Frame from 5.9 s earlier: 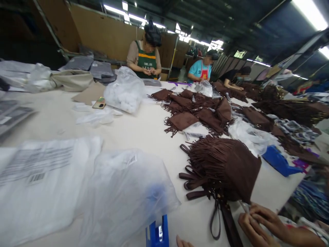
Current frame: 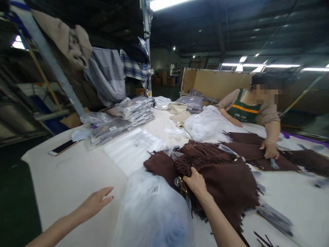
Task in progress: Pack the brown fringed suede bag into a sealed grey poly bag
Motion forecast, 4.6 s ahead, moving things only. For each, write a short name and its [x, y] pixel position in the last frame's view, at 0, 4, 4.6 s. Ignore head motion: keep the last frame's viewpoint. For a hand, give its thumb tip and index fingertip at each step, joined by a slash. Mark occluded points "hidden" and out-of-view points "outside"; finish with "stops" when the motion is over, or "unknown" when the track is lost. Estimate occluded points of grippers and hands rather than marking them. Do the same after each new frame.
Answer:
brown fringed suede bag: hidden [60, 176] [63, 188]
bunch of brown fringed bags: [221, 182] [174, 166] [174, 166]
left hand: [114, 197]/[115, 191] [44, 191]/[51, 188] [59, 171]/[61, 168]
right hand: [187, 177]/[188, 172] [67, 176]/[73, 172] [75, 196]/[82, 190]

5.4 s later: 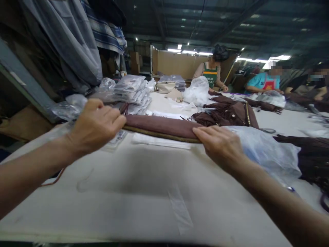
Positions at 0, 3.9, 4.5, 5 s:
brown fringed suede bag: [159, 128] hidden [162, 169] [161, 167]
left hand: [120, 119]/[117, 126] [115, 191]/[115, 172] [128, 175]/[124, 185] [121, 172]/[121, 164]

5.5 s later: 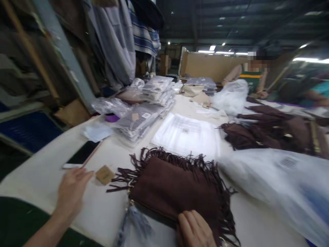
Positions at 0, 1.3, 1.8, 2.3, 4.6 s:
brown fringed suede bag: [177, 192] [182, 191] [189, 164] [184, 162] [166, 198]
left hand: [94, 172]/[86, 166] [133, 184]/[149, 178] unknown

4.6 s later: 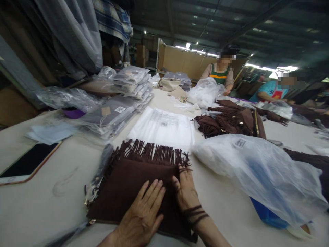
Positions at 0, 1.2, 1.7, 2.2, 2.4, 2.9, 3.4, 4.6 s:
brown fringed suede bag: [141, 192] [140, 193] [139, 191] [138, 189] [137, 189] [130, 188] [144, 183] [147, 183]
left hand: [156, 210]/[166, 192] [173, 212]/[169, 216] [156, 207]/[161, 205] [151, 204]/[159, 203] [151, 205]/[157, 205] [150, 206]/[157, 207] [137, 190]/[138, 188] [101, 183]/[98, 188]

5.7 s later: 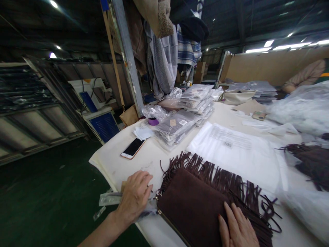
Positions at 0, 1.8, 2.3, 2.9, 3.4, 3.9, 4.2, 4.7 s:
brown fringed suede bag: [206, 209] [195, 200] [193, 197] [208, 209] [208, 209] [210, 215] [208, 213] [210, 211]
left hand: [149, 184]/[153, 179] [162, 198]/[167, 214] [165, 178]/[177, 186] [184, 197]/[189, 178] [227, 229]/[220, 198] [189, 200]/[185, 182] [195, 199]/[200, 196] [202, 206]/[208, 200]

